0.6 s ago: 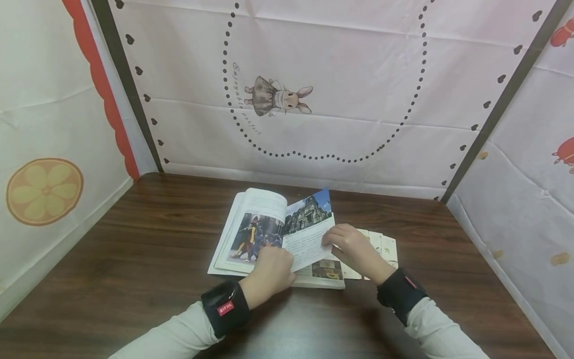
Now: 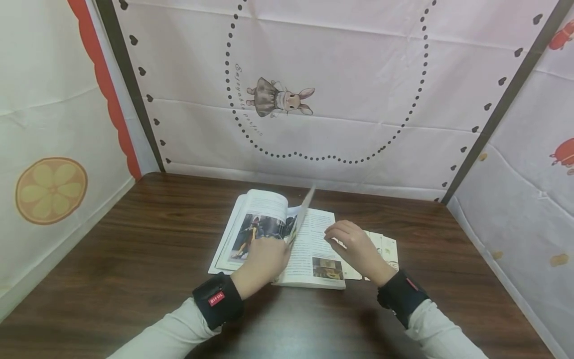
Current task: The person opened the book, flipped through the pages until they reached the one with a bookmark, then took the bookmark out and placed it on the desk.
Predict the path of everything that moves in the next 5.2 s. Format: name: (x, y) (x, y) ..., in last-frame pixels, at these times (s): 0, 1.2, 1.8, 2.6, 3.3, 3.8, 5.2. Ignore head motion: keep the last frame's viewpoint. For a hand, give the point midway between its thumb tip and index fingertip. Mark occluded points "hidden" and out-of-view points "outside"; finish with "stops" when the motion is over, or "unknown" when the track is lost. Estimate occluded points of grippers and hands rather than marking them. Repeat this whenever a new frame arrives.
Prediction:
left hand: (272, 252) (270, 263) (279, 275) (275, 263) (260, 235) (260, 227) (278, 277)
right hand: (314, 240) (320, 281) (323, 270) (313, 249) (318, 274) (317, 276) (324, 269)

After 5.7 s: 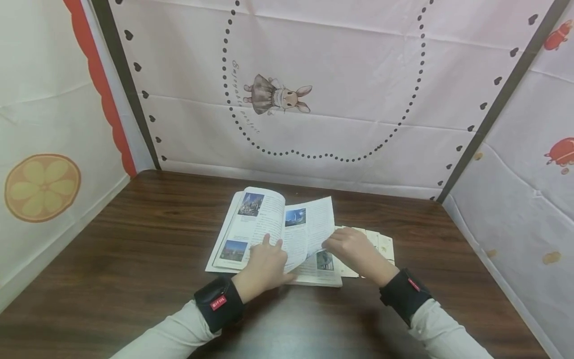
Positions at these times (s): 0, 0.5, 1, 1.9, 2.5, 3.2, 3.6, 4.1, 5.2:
dark blue and yellow bookmark: hidden (291, 242) (291, 242) (291, 242) (291, 242) (286, 242) (322, 245) (393, 258) (392, 257)
left hand: (276, 267) (272, 254) (265, 242) (257, 240) (260, 260) stops
right hand: (313, 248) (311, 241) (310, 270) (310, 276) (303, 271) (283, 251) (318, 255) (387, 269) (308, 269)

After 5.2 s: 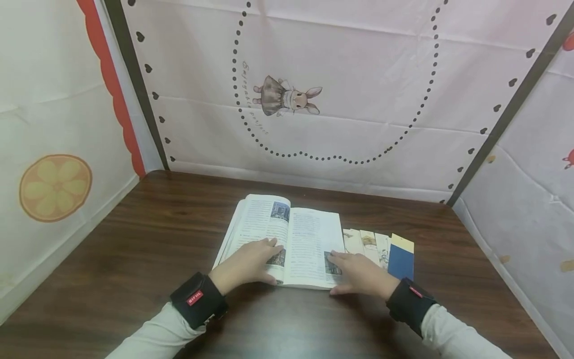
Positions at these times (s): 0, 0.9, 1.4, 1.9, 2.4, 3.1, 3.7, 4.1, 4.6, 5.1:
left hand: (270, 263) (273, 264) (283, 270) (283, 259) (266, 239) (270, 248) (273, 252) (279, 261) (284, 267) (272, 245)
right hand: (316, 272) (321, 265) (315, 251) (307, 246) (319, 255) (320, 274) (323, 268) (322, 256) (315, 244) (321, 243)

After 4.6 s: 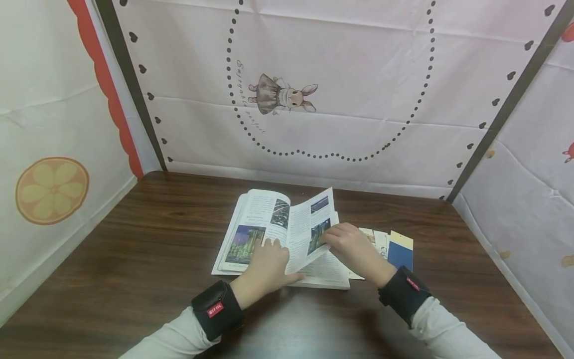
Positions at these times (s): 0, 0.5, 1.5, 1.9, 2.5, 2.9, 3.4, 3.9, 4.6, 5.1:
left hand: (281, 266) (268, 245) (272, 253) (269, 258) (279, 269) (282, 273) (279, 257) (264, 233) (250, 231) (268, 261)
right hand: (312, 243) (318, 242) (316, 270) (316, 270) (316, 261) (308, 247) (309, 234) (314, 266) stops

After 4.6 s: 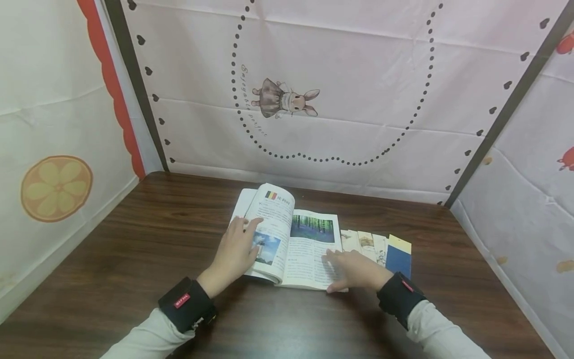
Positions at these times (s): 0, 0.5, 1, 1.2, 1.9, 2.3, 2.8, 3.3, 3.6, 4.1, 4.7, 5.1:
left hand: (251, 232) (269, 262) (276, 265) (283, 269) (278, 263) (278, 259) (262, 233) (255, 226) (269, 257) (273, 256) (277, 261) (283, 273)
right hand: (312, 272) (314, 271) (320, 266) (317, 259) (308, 249) (316, 236) (314, 269) (311, 270) (312, 271) (312, 272) (321, 270) (308, 257)

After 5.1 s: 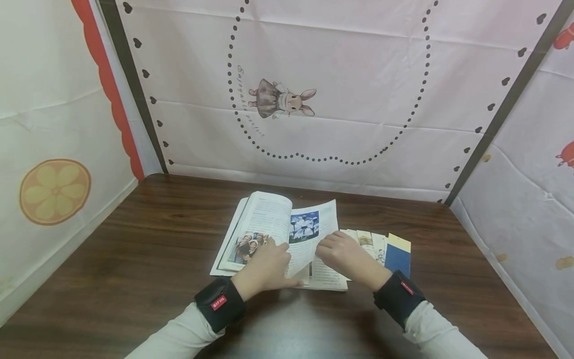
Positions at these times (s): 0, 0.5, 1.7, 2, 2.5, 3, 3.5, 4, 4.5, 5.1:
light blue and cream bookmark: (303, 275) (303, 275) (303, 275) (303, 275) (303, 275) (296, 247) (306, 249) (387, 257) (407, 267) (406, 258)
left hand: (281, 273) (276, 266) (255, 228) (245, 225) (264, 247) (265, 265) stops
right hand: (306, 257) (301, 256) (316, 267) (316, 270) (315, 273) (297, 249) (307, 256) (383, 266) (408, 277) (329, 259)

